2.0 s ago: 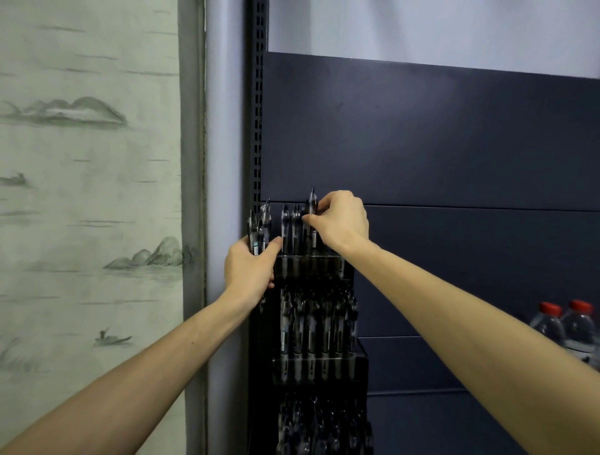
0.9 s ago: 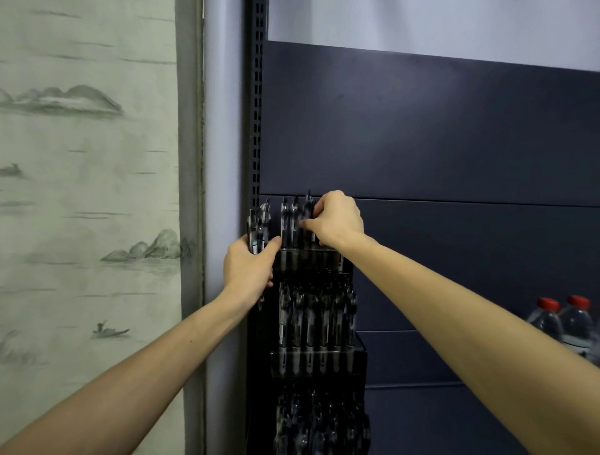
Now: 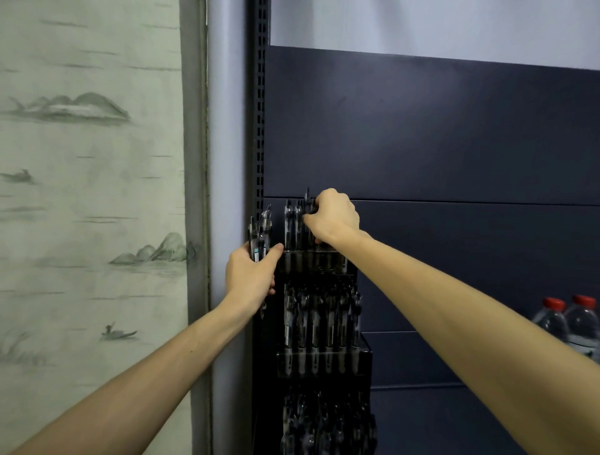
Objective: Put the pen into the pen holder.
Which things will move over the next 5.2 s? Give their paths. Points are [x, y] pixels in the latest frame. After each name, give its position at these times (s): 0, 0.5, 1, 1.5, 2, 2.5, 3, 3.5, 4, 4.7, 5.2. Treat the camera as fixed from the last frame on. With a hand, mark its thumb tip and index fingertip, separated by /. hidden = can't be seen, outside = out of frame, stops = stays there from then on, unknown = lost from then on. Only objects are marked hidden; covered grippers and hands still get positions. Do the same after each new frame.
bunch of black gel pens: [260, 241] [256, 244] [252, 243] [268, 235] [287, 225] [259, 232] [259, 232] [264, 231] [268, 235] [280, 229] [271, 236]
black gel pen: hidden hidden hidden hidden [293, 223] [325, 202] [324, 208] [320, 210] [313, 233] stops
black gel pen: hidden hidden hidden hidden hidden hidden hidden hidden [288, 228] [297, 232] [330, 206]
left hand: [279, 245]/[271, 254] [279, 240]/[273, 254] [274, 241]/[265, 259] [289, 233]/[282, 247] [308, 231]/[297, 241] [283, 231]/[274, 242] [278, 226]/[265, 229] [283, 228]/[278, 243] [300, 232]/[287, 253] [304, 215]/[304, 233] [289, 230]/[284, 237]
right hand: [312, 217]/[318, 218] [323, 204]/[324, 198] [301, 184]/[303, 190] [312, 177]/[320, 198] [295, 187]/[292, 194] [344, 171]/[340, 164] [333, 174]/[328, 168] [327, 179]/[323, 173] [301, 189]/[300, 200] [300, 198]/[302, 200] [332, 180]/[336, 178]

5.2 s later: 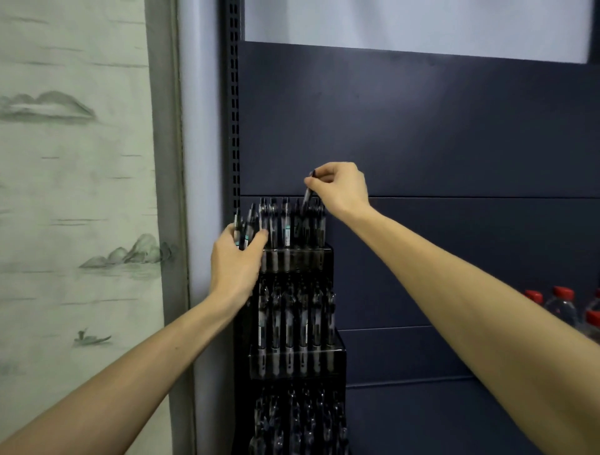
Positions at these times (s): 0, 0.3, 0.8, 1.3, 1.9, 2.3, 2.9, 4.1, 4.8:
bunch of black gel pens: [244, 235] [244, 220] [245, 228] [240, 230] [258, 226] [237, 229] [230, 227] [237, 226] [240, 236]
black gel pen: [306, 203] [301, 198] [301, 201] [297, 227] hidden hidden hidden hidden hidden
black gel pen: hidden hidden hidden hidden [278, 237] [317, 198] [301, 223] hidden hidden
black gel pen: hidden hidden hidden hidden hidden hidden hidden [307, 202] [298, 224]
left hand: [263, 228]/[258, 236] [258, 224]/[249, 216] [264, 217]/[259, 222] [258, 220]/[255, 225] [279, 218]/[279, 218] [258, 215]/[253, 234] [234, 229]/[243, 226] [245, 221]/[251, 229] [245, 232]/[249, 228]
right hand: [306, 177]/[311, 175] [303, 172]/[308, 170] [299, 176]/[303, 174] [298, 204]/[303, 205] [282, 203]/[289, 217] [326, 165]/[328, 180] [297, 197]/[309, 207] [311, 169]/[312, 175] [289, 198]/[309, 210]

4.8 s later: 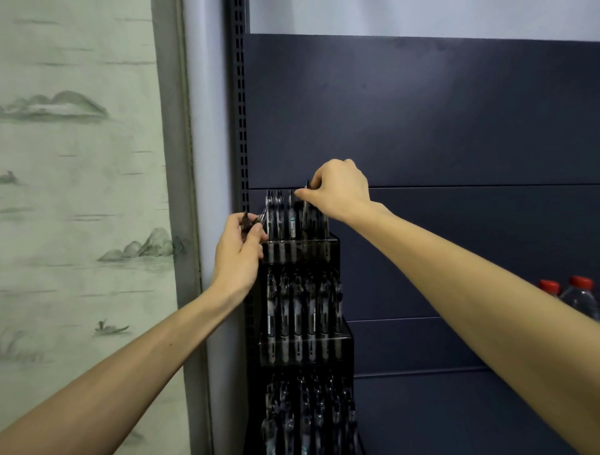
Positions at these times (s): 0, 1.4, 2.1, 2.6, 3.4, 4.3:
black gel pen: hidden [316, 181] [322, 192] [314, 220] hidden hidden
black gel pen: hidden [277, 216] [267, 233] [263, 235] [331, 197] [322, 220]
left hand: [254, 224]/[258, 220] [286, 191]/[275, 187] [282, 203]/[270, 198] [276, 205]/[265, 200] [285, 203]/[283, 199] [255, 223]/[260, 211]
right hand: [297, 190]/[317, 201] [314, 152]/[320, 151] [319, 162]/[327, 161] [313, 198]/[317, 202] [341, 160]/[340, 164] [317, 194]/[325, 203]

